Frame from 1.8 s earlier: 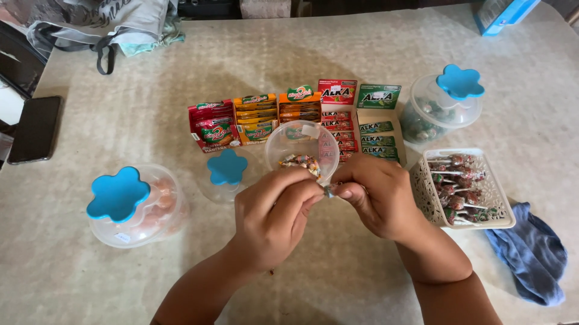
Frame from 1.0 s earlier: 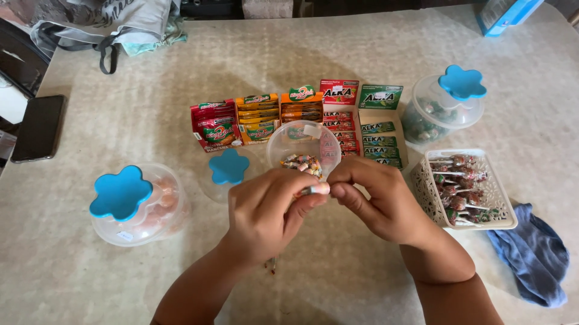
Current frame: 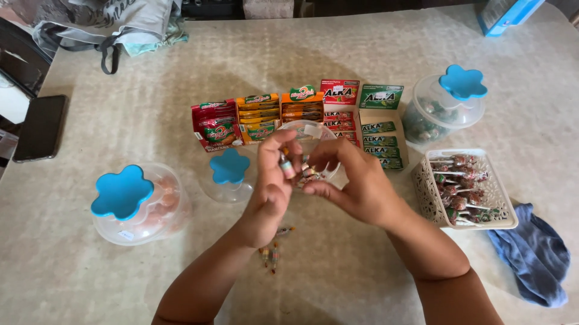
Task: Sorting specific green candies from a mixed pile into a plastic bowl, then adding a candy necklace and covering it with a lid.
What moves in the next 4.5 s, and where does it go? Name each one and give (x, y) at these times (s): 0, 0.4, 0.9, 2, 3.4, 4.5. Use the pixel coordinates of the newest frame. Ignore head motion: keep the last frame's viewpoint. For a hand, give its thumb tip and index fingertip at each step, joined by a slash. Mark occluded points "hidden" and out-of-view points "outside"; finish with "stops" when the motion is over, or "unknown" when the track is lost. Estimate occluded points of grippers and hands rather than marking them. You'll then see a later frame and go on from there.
small wrapped candy roll: (287, 168) (300, 173) (312, 171) (316, 185) hidden hidden
left hand: (269, 194)/(292, 133) (285, 233)/(311, 146) (308, 171)/(307, 164) (314, 195)/(312, 198) (292, 189)/(278, 186) (313, 185)/(316, 186)
right hand: (300, 189)/(311, 156) (298, 185)/(310, 164) (313, 177)/(316, 165) (327, 173)/(320, 197) (313, 164)/(311, 164) (324, 187)/(323, 170)

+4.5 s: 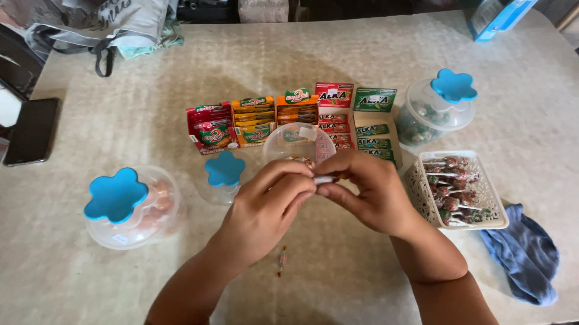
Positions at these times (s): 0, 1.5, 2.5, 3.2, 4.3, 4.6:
small wrapped candy roll: (323, 180) (320, 196) (303, 189) (316, 188) (315, 185) (312, 163)
left hand: (309, 188)/(311, 189) (307, 193)/(300, 221) (299, 178)/(284, 191) (322, 201)/(311, 187) (312, 191)/(303, 201) (291, 234)/(280, 228)
right hand: (320, 189)/(319, 173) (332, 194)/(324, 201) (317, 187)/(309, 184) (327, 183)/(323, 190) (323, 178)/(329, 198) (317, 157)/(323, 169)

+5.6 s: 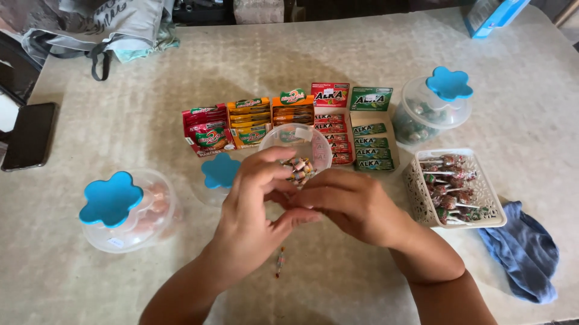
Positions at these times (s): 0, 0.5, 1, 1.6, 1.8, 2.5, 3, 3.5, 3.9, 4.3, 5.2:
small wrapped candy roll: (291, 200) (298, 191) (311, 182) (311, 183) (308, 185) (303, 193) (304, 159) hidden hidden hidden hidden
small wrapped candy roll: hidden hidden hidden hidden hidden hidden (256, 229) (261, 227) (271, 201) (305, 174) (319, 196)
left hand: (314, 210)/(286, 176) (319, 207)/(295, 169) (294, 187)/(291, 176) (293, 178)/(292, 194) (294, 179)/(288, 192) (308, 187)/(300, 165) (264, 201)/(260, 183) (245, 227)/(256, 224) (270, 207)/(268, 197) (298, 185)/(289, 165) (295, 207)/(292, 223)
right hand: (308, 209)/(299, 199) (308, 198)/(300, 192) (318, 185)/(315, 174) (315, 188)/(313, 180) (311, 188)/(309, 181) (313, 187)/(304, 196) (310, 153)/(304, 150) (304, 158)/(305, 149) (291, 219)/(278, 193) (321, 178)/(317, 175) (331, 182)/(327, 201)

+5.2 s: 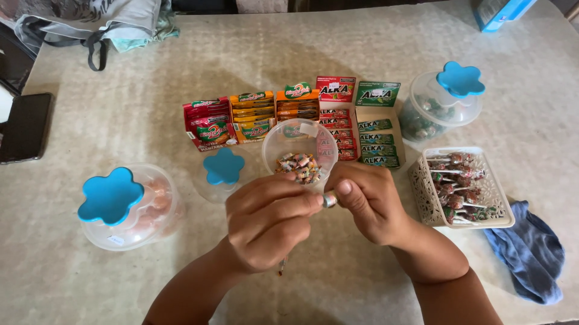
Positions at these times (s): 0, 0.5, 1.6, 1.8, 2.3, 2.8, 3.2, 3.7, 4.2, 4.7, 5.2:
small wrapped candy roll: (329, 200) (319, 184) hidden hidden hidden hidden hidden hidden hidden hidden hidden
small wrapped candy roll: (262, 248) (262, 248) hidden hidden (296, 192) (321, 190) (323, 185) (312, 180) (313, 174) (311, 168) hidden
small wrapped candy roll: (282, 266) (282, 266) (282, 266) (282, 266) (282, 266) (282, 266) (282, 266) (282, 266) (282, 266) (282, 266) (297, 232)
left hand: (304, 210)/(299, 226) (308, 196)/(314, 191) (274, 253)/(281, 248) (270, 249)/(279, 249) (309, 194)/(290, 156) (315, 199)/(306, 182) (304, 184)/(306, 189) (307, 179)/(300, 170) (308, 177)/(310, 165) (306, 162)/(307, 168) (295, 264)/(307, 257)
right hand: (341, 184)/(335, 203) (333, 178)/(326, 191) (312, 153)/(314, 149) (308, 164)/(309, 154) (317, 207)/(299, 199) (332, 196)/(337, 185) (340, 186)/(329, 171) (328, 177)/(317, 188) (325, 179)/(317, 188) (325, 167)/(316, 159) (314, 157)/(309, 134)

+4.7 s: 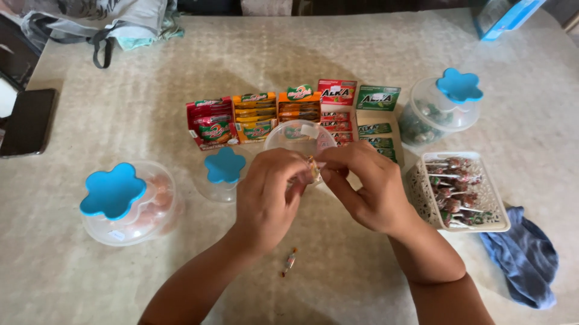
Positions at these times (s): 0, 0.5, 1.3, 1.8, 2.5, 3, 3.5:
small wrapped candy roll: (289, 262) (302, 229) (323, 178) (322, 180) (332, 204) (326, 197) (323, 191)
left hand: (309, 162)/(309, 167) (293, 264)/(306, 257) (328, 204)/(315, 153) (308, 186)/(308, 191) (309, 203)/(303, 226) (293, 199)/(286, 228) (310, 207)/(319, 201)
right hand: (327, 167)/(319, 159) (316, 157)/(311, 134) (329, 186)/(331, 172) (328, 200)/(332, 181) (343, 186)/(337, 184) (335, 205)/(326, 193) (334, 197)/(325, 195)

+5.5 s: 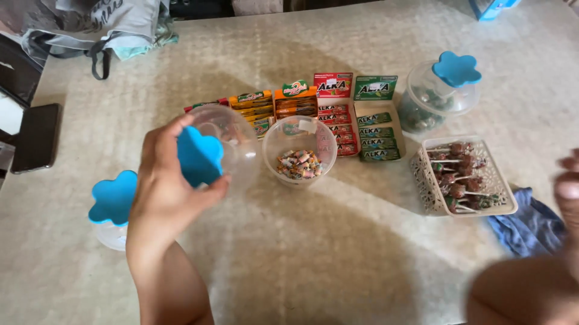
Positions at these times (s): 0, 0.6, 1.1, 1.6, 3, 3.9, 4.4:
clear lid with blue flower handle: (213, 153) (267, 156) (312, 142) (281, 153) (229, 162) (256, 193) (258, 161)
blue cloth: (529, 226) (518, 216) (441, 211) (306, 196) (319, 150) (325, 164) (301, 242)
left hand: (223, 181)/(190, 117) (248, 193)/(229, 157) (297, 181)/(292, 176) (264, 227)/(288, 207) (196, 202)/(206, 138) (197, 217)/(216, 164) (302, 319)/(285, 191)
right hand: (564, 176)/(557, 163) (512, 229)/(514, 205) (449, 225)/(481, 182) (298, 202)/(297, 210) (347, 175)/(359, 135) (325, 236)/(345, 173) (304, 268)/(302, 232)

